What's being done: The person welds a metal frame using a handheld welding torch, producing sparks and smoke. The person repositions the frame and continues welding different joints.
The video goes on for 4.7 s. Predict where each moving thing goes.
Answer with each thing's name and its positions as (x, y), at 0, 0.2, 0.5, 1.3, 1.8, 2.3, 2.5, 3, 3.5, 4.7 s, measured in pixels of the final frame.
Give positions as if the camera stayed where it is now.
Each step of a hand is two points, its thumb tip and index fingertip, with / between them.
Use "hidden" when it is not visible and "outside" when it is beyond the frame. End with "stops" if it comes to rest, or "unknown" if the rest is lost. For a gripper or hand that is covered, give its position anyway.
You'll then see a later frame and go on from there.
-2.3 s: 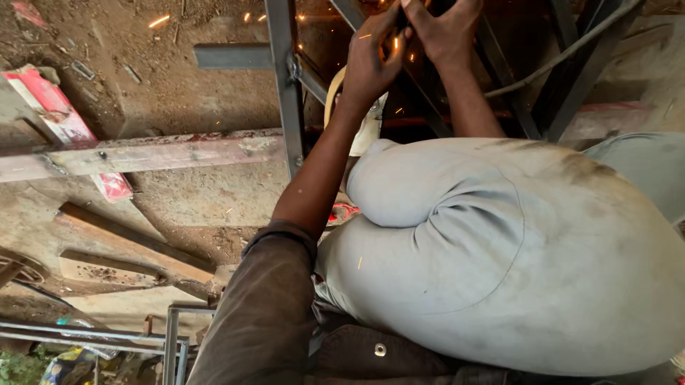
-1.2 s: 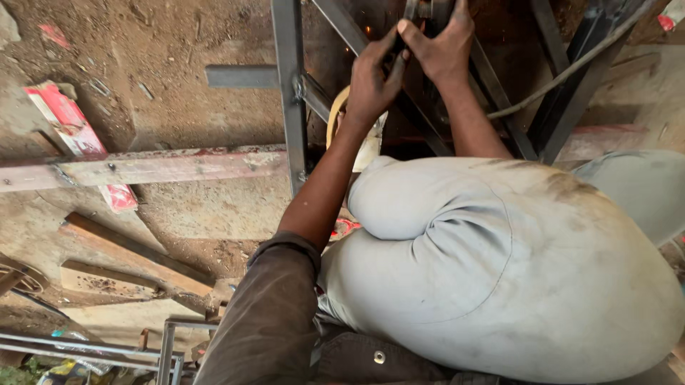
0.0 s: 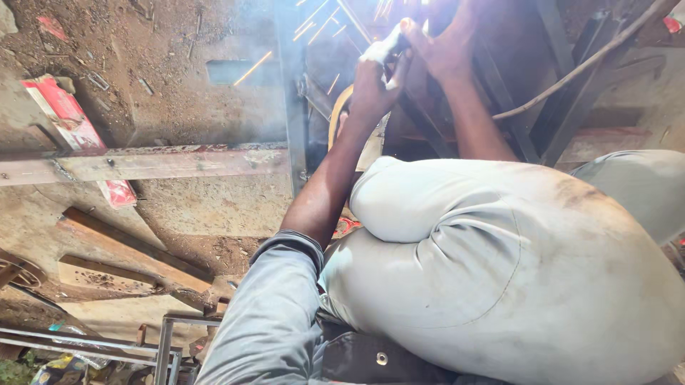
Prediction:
welding electrode holder with cable: (420, 17) (425, 17) (426, 13) (424, 13) (428, 9) (420, 10) (419, 11) (417, 11) (423, 7) (501, 35)
left hand: (410, 55)/(399, 28) (412, 52)/(409, 32) (409, 53)/(401, 21) (407, 49)/(401, 19) (406, 55)/(399, 26) (407, 42)/(394, 18) (405, 53)/(397, 25) (406, 51)/(397, 24) (405, 52)/(397, 22) (477, 65)/(481, 22)
right hand: (407, 25)/outside (410, 28)/outside (408, 26)/outside (406, 26)/outside (408, 28)/outside (406, 20)/outside (407, 23)/outside (403, 22)/(413, 16) (407, 24)/outside (490, 44)/(531, 34)

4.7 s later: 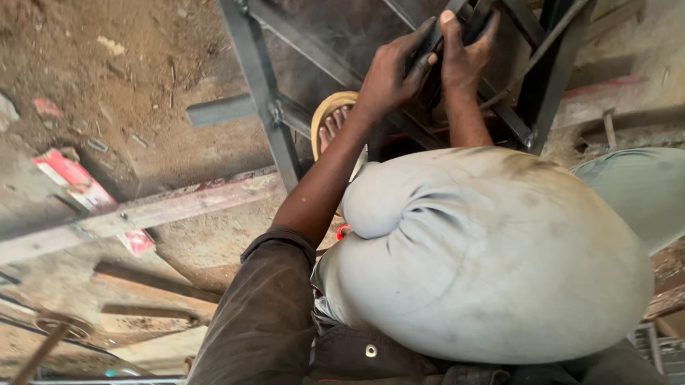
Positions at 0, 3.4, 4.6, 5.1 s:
welding electrode holder with cable: (458, 19) (472, 24) (487, 4) outside
left hand: (436, 57)/(430, 15) (484, 25)/(476, 10) (483, 20)/outside (487, 19)/outside
right hand: (451, 29)/(493, 9) outside/(493, 6) outside unknown

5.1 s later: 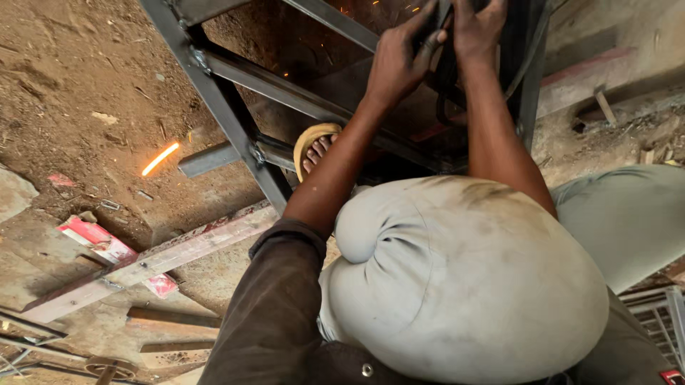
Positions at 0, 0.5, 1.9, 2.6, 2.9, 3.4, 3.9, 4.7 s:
welding electrode holder with cable: (445, 15) (440, 18) outside outside outside outside outside hidden
left hand: (444, 35)/(438, 1) (437, 40)/(433, 12) (412, 60)/(411, 32) (306, 125)/(300, 111) (294, 111)/(285, 94) (304, 104)/(300, 85) (301, 285)/(292, 260) outside

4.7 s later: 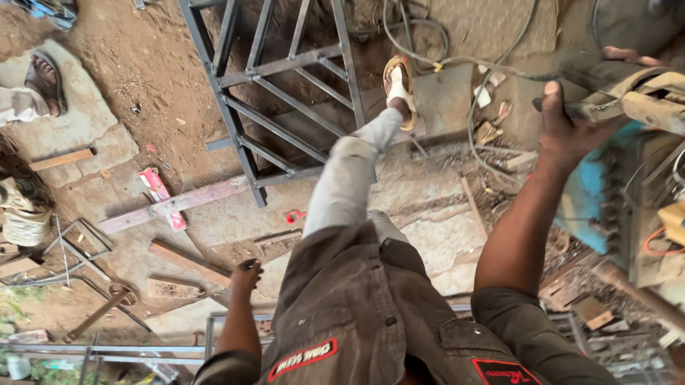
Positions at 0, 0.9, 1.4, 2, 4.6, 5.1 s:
welding electrode holder with cable: (621, 94) outside outside outside outside outside
left hand: (262, 254)/(260, 254) (367, 104)/(362, 110) (395, 58)/(391, 66) outside unknown
right hand: (551, 96)/(629, 80) outside outside outside outside outside

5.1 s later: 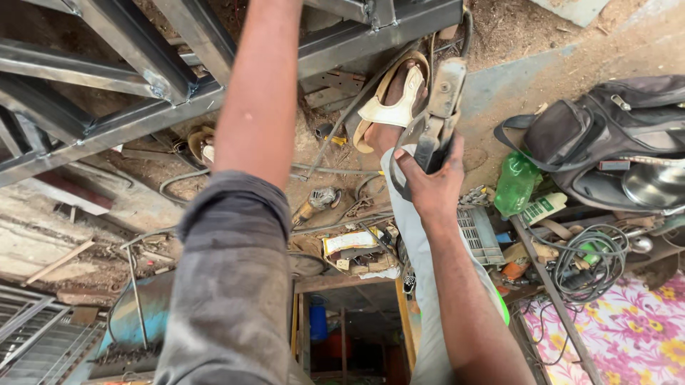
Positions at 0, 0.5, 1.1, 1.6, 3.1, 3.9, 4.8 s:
welding electrode holder with cable: (440, 115) (394, 130) (286, 179) (196, 206) (228, 187) (111, 207) (97, 210)
welding electrode rod: hidden hidden hidden (95, 264) (131, 248) (65, 190) (54, 196)
right hand: (399, 150)/(432, 123) (367, 174)/(391, 139) (285, 235)/(289, 166) (211, 251)/(206, 208) (238, 219)/(237, 191) (141, 232)/(104, 196) (142, 220)/(119, 179)

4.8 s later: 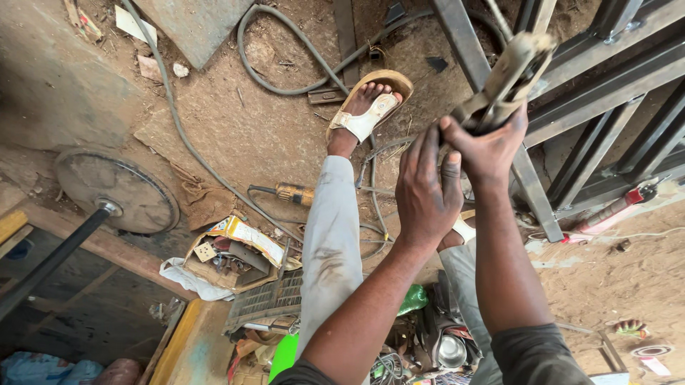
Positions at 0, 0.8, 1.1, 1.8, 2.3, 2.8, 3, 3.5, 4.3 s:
welding electrode holder with cable: (498, 91) (510, 89) (471, 102) (484, 95) (531, 88) (496, 99) (498, 104) (485, 100) (491, 115)
welding electrode rod: (497, 15) (504, 5) (450, 16) (465, 12) (531, 3) (477, 18) (486, 21) (469, 21) (474, 35)
left hand: (452, 152)/(434, 123) (462, 149)/(440, 120) (462, 146)/(427, 128) (467, 145)/(428, 125) (478, 149)/(459, 124) (447, 154)/(442, 131) (445, 150)/(434, 126) (439, 153)/(426, 127) (441, 164)/(436, 148)
right hand: (444, 120)/(492, 87) (459, 115)/(494, 90) (429, 126)/(472, 94) (436, 123)/(479, 85) (497, 107)/(510, 93) (446, 124)/(487, 91) (446, 123)/(491, 84) (436, 124)/(479, 87) (441, 134)/(485, 97)

